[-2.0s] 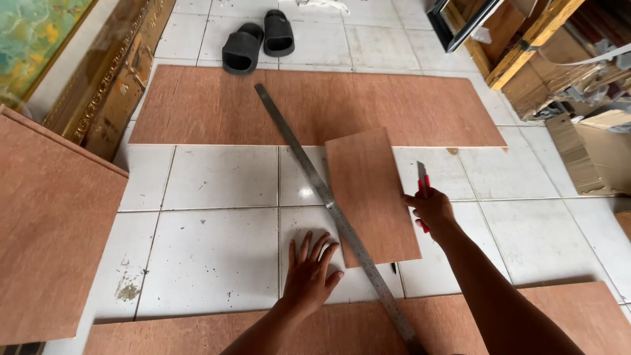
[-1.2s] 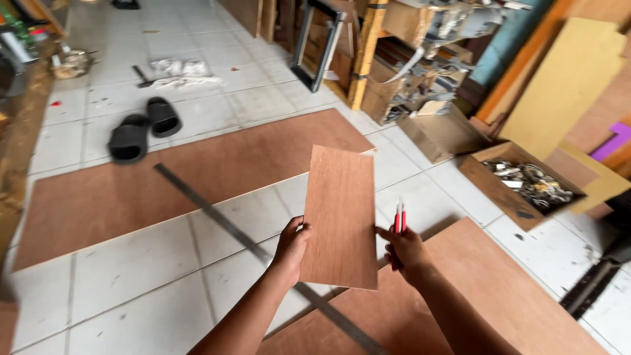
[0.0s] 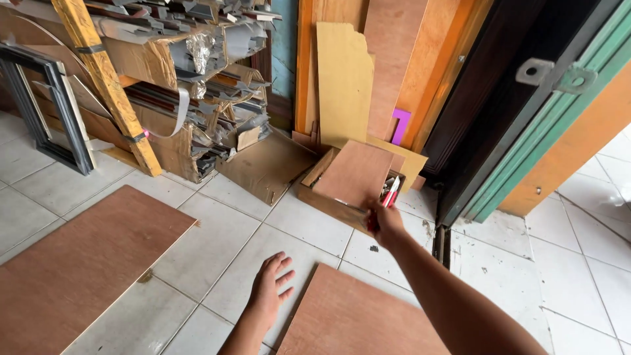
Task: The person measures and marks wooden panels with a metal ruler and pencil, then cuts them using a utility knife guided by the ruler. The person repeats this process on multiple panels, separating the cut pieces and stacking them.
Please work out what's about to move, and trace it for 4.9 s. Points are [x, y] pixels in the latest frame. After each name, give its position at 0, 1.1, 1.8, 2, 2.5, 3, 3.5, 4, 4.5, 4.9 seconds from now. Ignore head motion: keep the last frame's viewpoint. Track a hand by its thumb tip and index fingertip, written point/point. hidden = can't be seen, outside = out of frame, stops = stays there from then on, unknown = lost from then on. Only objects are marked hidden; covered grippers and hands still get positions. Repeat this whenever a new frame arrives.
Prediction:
small plywood offcut: [355, 175] hidden hidden hidden hidden hidden hidden hidden hidden [318, 272]
red utility knife: [390, 196] outside outside outside outside outside outside outside outside outside
long plywood panel: [84, 264] [84, 264] outside outside outside outside outside outside stops
left hand: [279, 255]/[286, 254] outside outside outside outside unknown
right hand: [369, 204]/[376, 205] outside outside outside outside outside outside outside outside outside

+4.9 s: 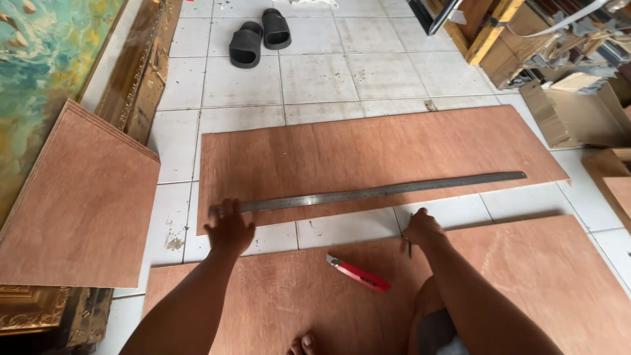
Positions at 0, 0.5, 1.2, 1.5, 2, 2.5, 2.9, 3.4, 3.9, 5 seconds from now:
long metal ruler: [371, 192] [374, 189] [356, 196] [359, 194] [360, 193] [353, 192] stops
black pencil: [409, 247] [361, 164] [332, 187] [329, 187] [338, 183] [306, 178] [318, 182] [312, 191] stops
left hand: [253, 224]/[238, 202] [227, 225]/[201, 232] [224, 215]/[201, 234] [218, 218]/[201, 233] stops
right hand: [405, 236]/[422, 220] [363, 152]/[359, 160] [326, 210]/[325, 197] [323, 209]/[322, 199] [331, 186]/[330, 190] [302, 182]/[298, 189] [310, 178]/[307, 188] [294, 192]/[296, 201] stops

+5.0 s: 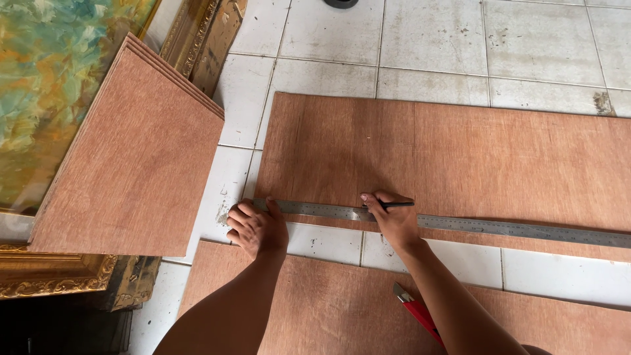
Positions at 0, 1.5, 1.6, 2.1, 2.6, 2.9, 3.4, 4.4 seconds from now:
long metal ruler: [448, 223] [486, 201] [478, 208] [448, 197] [448, 172] [450, 167] [445, 162] [443, 161]
long plywood panel: [449, 172] [467, 190] [466, 206] [450, 219] stops
black pencil: [390, 204] [476, 201] [463, 206] [431, 201] [423, 179] [429, 177] [432, 173] [378, 155]
left hand: [270, 200]/[251, 207] [262, 198]/[253, 197] [265, 225]/[256, 222] [263, 226]/[241, 226] [274, 192]/[251, 197] [274, 191]/[252, 198] [279, 187]/[252, 196] [277, 185]/[252, 196]
right hand: [363, 194]/[366, 210] [440, 205]/[453, 186] [431, 208]/[438, 195] [417, 200]/[404, 182] [403, 182]/[404, 163] [403, 182]/[417, 164] [409, 171]/[419, 158] [354, 150]/[358, 166]

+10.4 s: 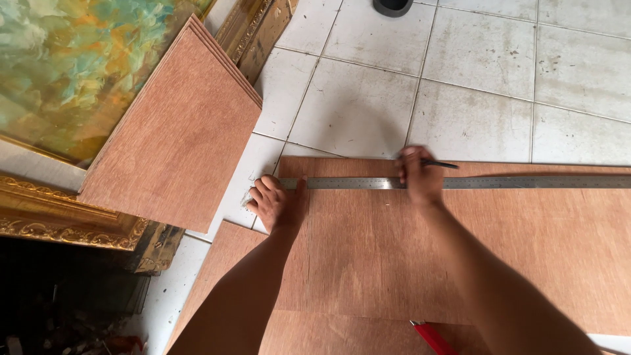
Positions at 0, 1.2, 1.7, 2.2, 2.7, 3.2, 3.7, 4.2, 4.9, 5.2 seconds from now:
red utility knife: [434, 338] [434, 338] [434, 338] [434, 338] [466, 312] [410, 277] [402, 265] stops
long metal ruler: [463, 182] [516, 204] [384, 239] [387, 248] [387, 248] [400, 221] [405, 207] [405, 189] stops
long plywood panel: [468, 240] [543, 238] [525, 236] [535, 243] [539, 239] [544, 217] [528, 210] stops
black pencil: [432, 163] [509, 182] [393, 219] [461, 252] [475, 237] stops
left hand: [305, 183]/[277, 186] [363, 289]/[382, 251] [355, 278]/[364, 240] [370, 308]/[387, 258] [372, 300]/[380, 231] [377, 264]/[392, 206] [406, 207]/[404, 169] [403, 191]/[402, 147] [406, 179]/[403, 139] [408, 179]/[403, 139]
right hand: [411, 147]/[401, 153] [497, 191]/[495, 189] [391, 229]/[384, 219] [461, 297]/[483, 275] [455, 315]/[472, 337] [382, 297]/[424, 262] [386, 278]/[407, 254] [386, 278]/[407, 247] stops

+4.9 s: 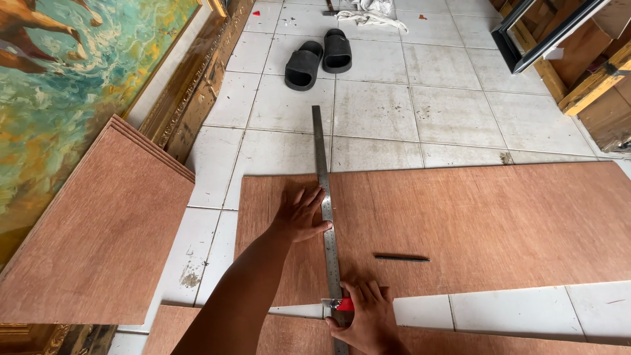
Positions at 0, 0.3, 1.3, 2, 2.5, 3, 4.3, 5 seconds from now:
red utility knife: [344, 305] [344, 305] [341, 334] [369, 227] [327, 173] [322, 177] [325, 242] [327, 352]
long metal ruler: [329, 233] [329, 233] [330, 249] [329, 231] [326, 221] [326, 226] [331, 254] [330, 258]
left hand: [332, 224]/[324, 189] [334, 223]/[324, 189] [329, 254]/[326, 193] [333, 254]/[324, 196] [333, 253]/[324, 194] [333, 254]/[324, 198] [334, 273]/[328, 217] [332, 273]/[327, 219]
right hand: [329, 320]/[342, 285] [329, 322]/[342, 285] [327, 339]/[346, 308] [361, 235]/[365, 229] [329, 190]/[335, 194] [323, 195]/[332, 198] [330, 246]/[343, 244] [341, 324]/[351, 320]

